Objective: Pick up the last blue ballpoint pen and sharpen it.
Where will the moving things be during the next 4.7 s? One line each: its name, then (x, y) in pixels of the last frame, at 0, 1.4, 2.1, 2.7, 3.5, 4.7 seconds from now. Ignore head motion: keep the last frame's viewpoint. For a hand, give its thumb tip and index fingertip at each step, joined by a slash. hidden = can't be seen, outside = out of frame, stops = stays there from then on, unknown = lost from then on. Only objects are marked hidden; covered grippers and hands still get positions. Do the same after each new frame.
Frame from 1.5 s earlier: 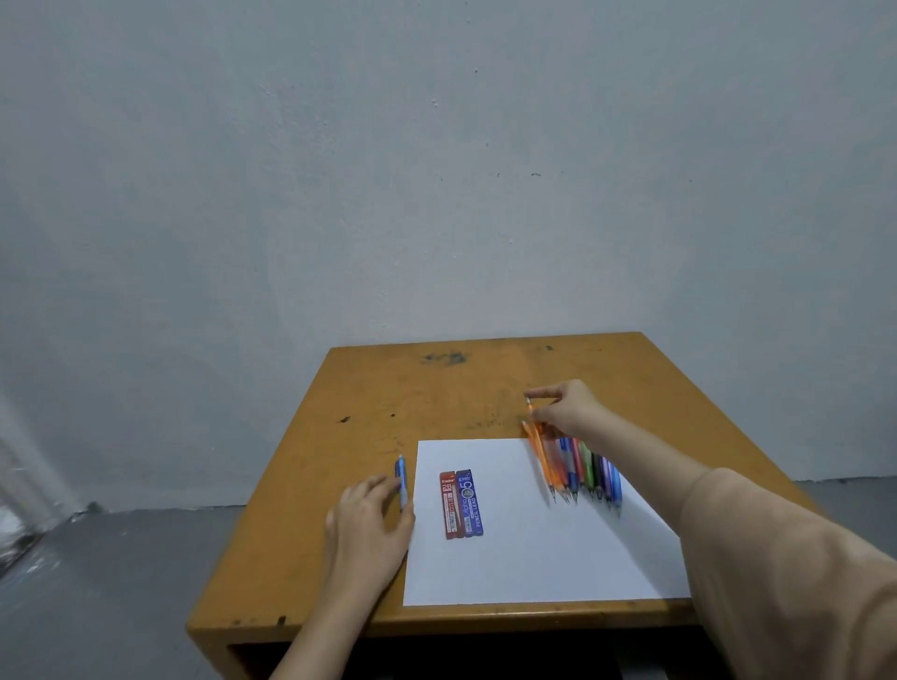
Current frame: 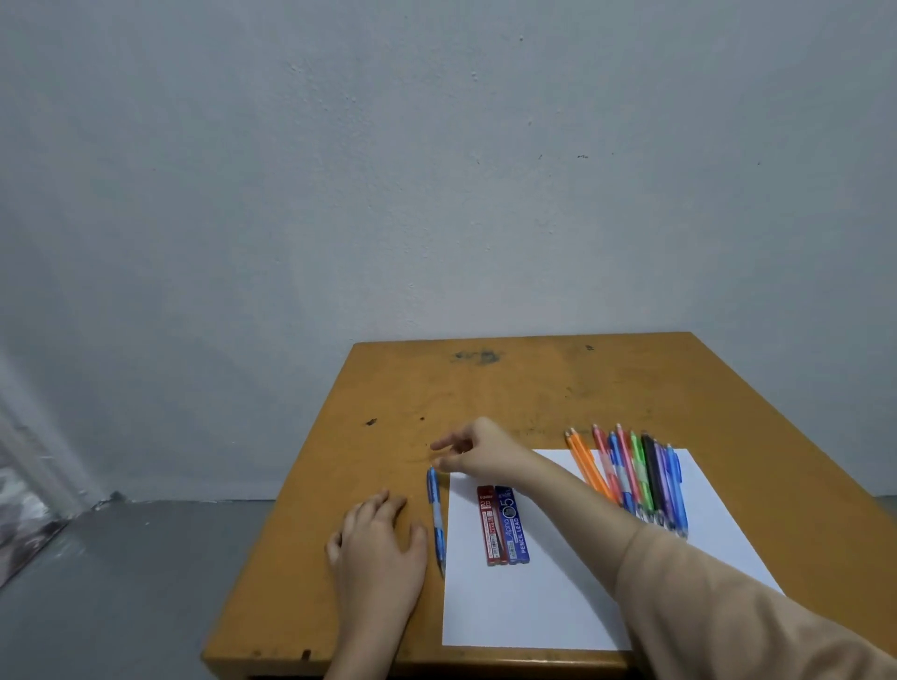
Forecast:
light blue mechanical pencil: (437, 520) (478, 469) (505, 503) (479, 486) (474, 480) (481, 494)
small clear pencil cap: hidden hidden (551, 484) (553, 473) (521, 492) hidden
tiny white pencil eraser: hidden hidden hidden (522, 458) (516, 454) (528, 475)
left hand: (414, 507)/(400, 483) (457, 515)/(450, 492) (467, 515)/(459, 500) (451, 515)/(446, 499) (446, 519)/(440, 499) (444, 519)/(440, 498)
right hand: (429, 461)/(428, 448) (492, 431)/(508, 408) (552, 476)/(547, 468) (557, 469)/(554, 462) (529, 487)/(519, 474) (531, 475)/(525, 472)

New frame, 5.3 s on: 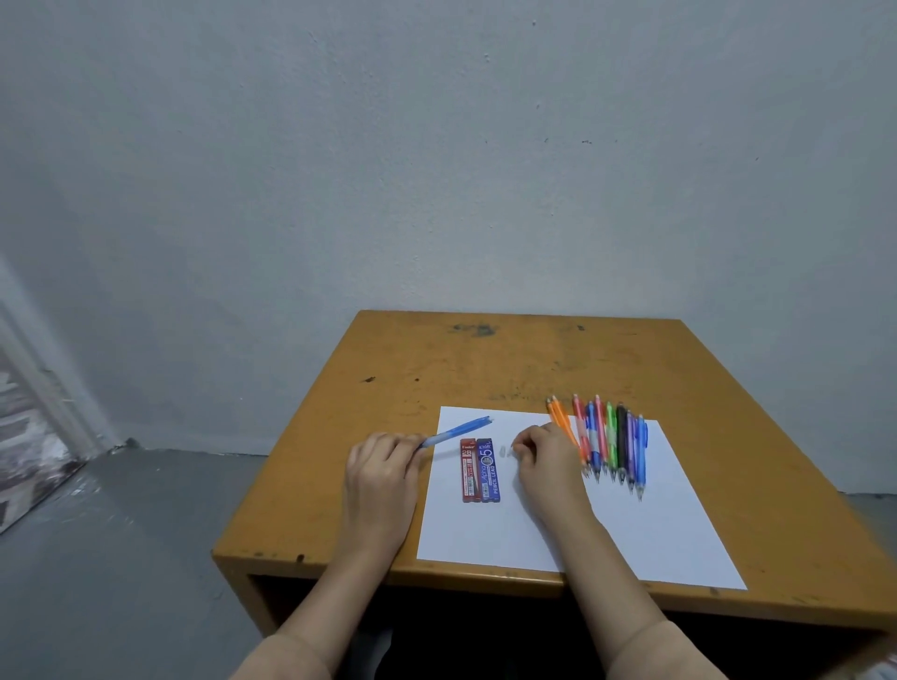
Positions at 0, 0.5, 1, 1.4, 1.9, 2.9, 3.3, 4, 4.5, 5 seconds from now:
light blue mechanical pencil: (453, 433) (451, 428) (440, 417) (430, 416) (504, 385) (528, 476) (527, 477) (530, 487) stops
red pencil lead case: (469, 471) (469, 471) (469, 471) (469, 471) (469, 471) (469, 471) (469, 471) (470, 468) (467, 464) (468, 444)
left hand: (422, 461)/(419, 442) (426, 460)/(422, 442) (430, 445)/(426, 438) (429, 443)/(423, 438) (426, 449)/(422, 444) (426, 450)/(405, 423) (426, 451)/(405, 424) (427, 450)/(405, 424) (425, 448)/(409, 422) (435, 453)/(428, 442)
right hand: (527, 441)/(515, 445) (530, 425)/(515, 414) (456, 407)/(477, 379) (439, 408)/(473, 374) (517, 370)/(532, 334) (523, 453)/(520, 426) (523, 437)/(526, 420) (459, 472)/(460, 422) (452, 477)/(449, 409) (470, 422)/(461, 407)

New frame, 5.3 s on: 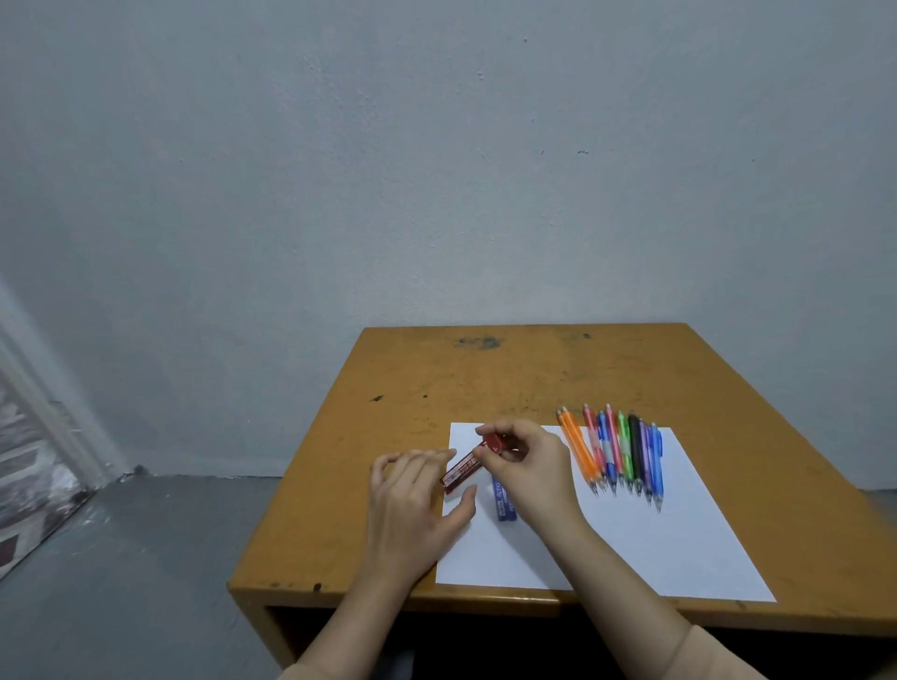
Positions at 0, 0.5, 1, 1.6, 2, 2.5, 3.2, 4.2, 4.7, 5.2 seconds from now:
red pencil lead case: (469, 464) (467, 463) (470, 468) (464, 467) (487, 450) (528, 414) (538, 417) (536, 421) stops
left hand: (471, 484)/(457, 459) (464, 474)/(460, 460) (469, 480)/(460, 466) (465, 479)/(457, 459) (495, 463)/(492, 441) (459, 422)/(493, 423) (475, 407)/(535, 434) (479, 413)/(528, 438) (480, 420)/(529, 445) (480, 427)/(531, 446)
right hand: (477, 447)/(477, 429) (477, 466)/(476, 431) (497, 458)/(485, 437) (491, 445)/(474, 432) (495, 447)/(487, 429) (536, 420)/(512, 393) (581, 423)/(531, 378) (569, 432)/(524, 389) (570, 439)/(525, 402) (578, 448)/(525, 407)

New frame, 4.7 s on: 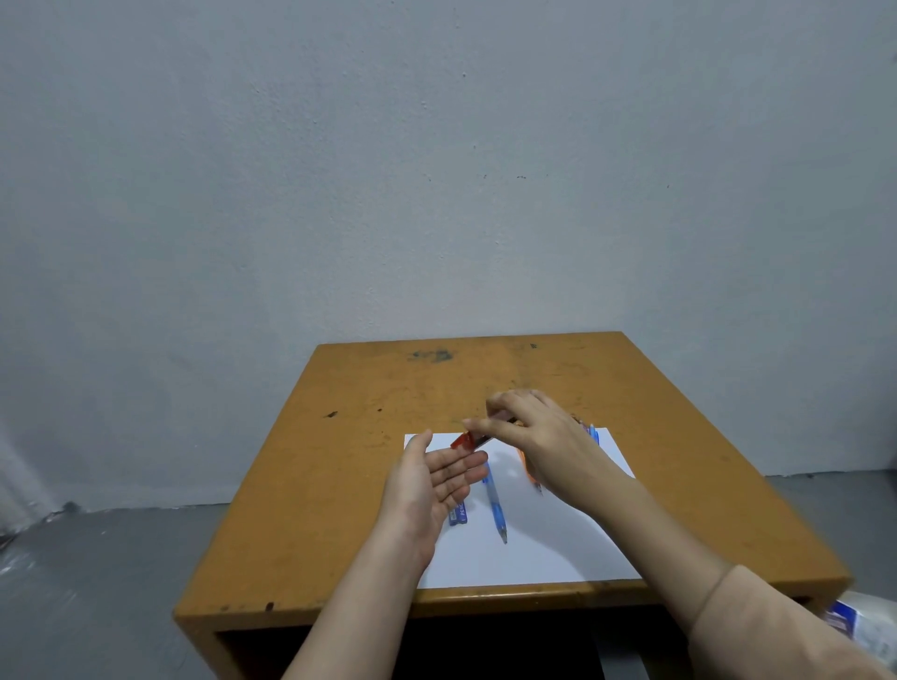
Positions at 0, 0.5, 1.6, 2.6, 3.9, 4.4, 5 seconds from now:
red pencil lead case: (481, 433) (481, 431) (481, 428) (501, 432) (464, 422) (432, 474) (428, 484)
thin pencil lead: hidden hidden (460, 445) (412, 474) hidden hidden hidden
left hand: (427, 429)/(473, 450) (428, 435)/(476, 451) (457, 448)/(461, 446) (378, 501)/(383, 496) (358, 499)/(359, 496) (347, 497)/(349, 494) (344, 495)/(347, 493)
right hand: (512, 442)/(468, 410) (521, 451)/(470, 414) (521, 453)/(473, 411) (502, 448)/(484, 393) (463, 423)/(455, 384) (433, 466)/(420, 429) (427, 472)/(412, 433)

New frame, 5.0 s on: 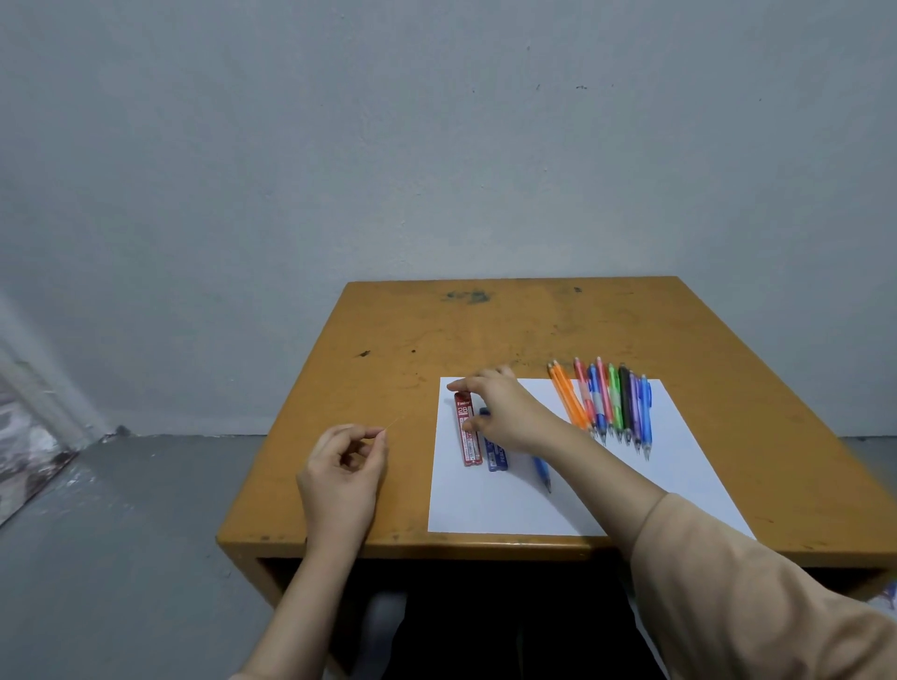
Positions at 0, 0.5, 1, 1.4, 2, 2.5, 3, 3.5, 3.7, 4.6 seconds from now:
light blue mechanical pencil: (541, 470) (541, 470) (541, 470) (540, 447) (549, 429) (572, 434) (595, 450) (580, 450) stops
thin pencil lead: hidden hidden hidden hidden hidden (449, 423) (484, 427) (487, 429) stops
left hand: (381, 435)/(384, 434) (381, 437)/(384, 436) (383, 437)/(385, 436) (383, 437)/(385, 435) (392, 439)/(395, 436) (431, 437)/(434, 436) (452, 431)/(461, 433) (450, 433)/(461, 435) (452, 435)/(462, 435) (460, 437)/(466, 436)
right hand: (466, 416)/(450, 375) (469, 414)/(453, 385) (489, 392)/(480, 364) (531, 413)/(535, 389) (540, 420)/(544, 393) (564, 427)/(549, 399) (539, 427)/(536, 403) (528, 432)/(515, 417) (528, 434)/(517, 417) (523, 437)/(512, 423)

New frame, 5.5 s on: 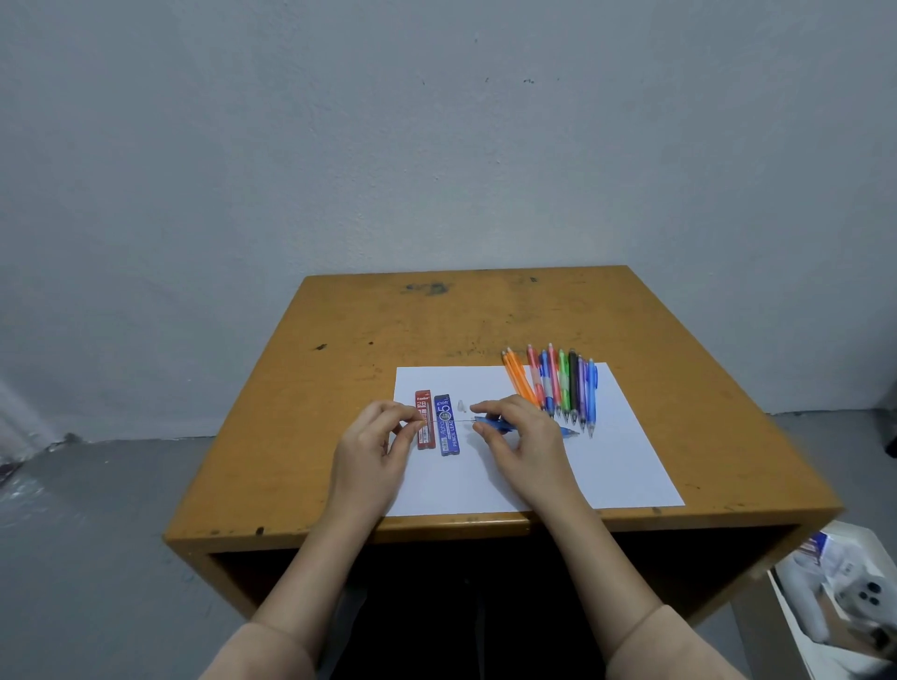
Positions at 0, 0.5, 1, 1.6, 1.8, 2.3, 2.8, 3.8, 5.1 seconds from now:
light blue mechanical pencil: (509, 426) (506, 426) (504, 426) (503, 422) (505, 421) (506, 420) (488, 362) (439, 382) (417, 401)
thin pencil lead: (450, 422) (450, 421) (453, 423) (468, 414) hidden hidden hidden hidden hidden
left hand: (413, 424)/(419, 419) (413, 421)/(418, 418) (426, 424)/(426, 421) (461, 419)/(463, 400) (465, 423)/(467, 400) (471, 427)/(470, 392) (464, 387)/(468, 349) (433, 398)/(436, 385) (412, 417)/(407, 407)
right hand: (475, 420)/(470, 403) (476, 423)/(468, 406) (477, 424)/(468, 403) (483, 420)/(476, 403) (484, 417)/(478, 402) (485, 414)/(479, 397) (481, 364)/(478, 341) (469, 348)/(474, 320) (466, 400)/(464, 402)

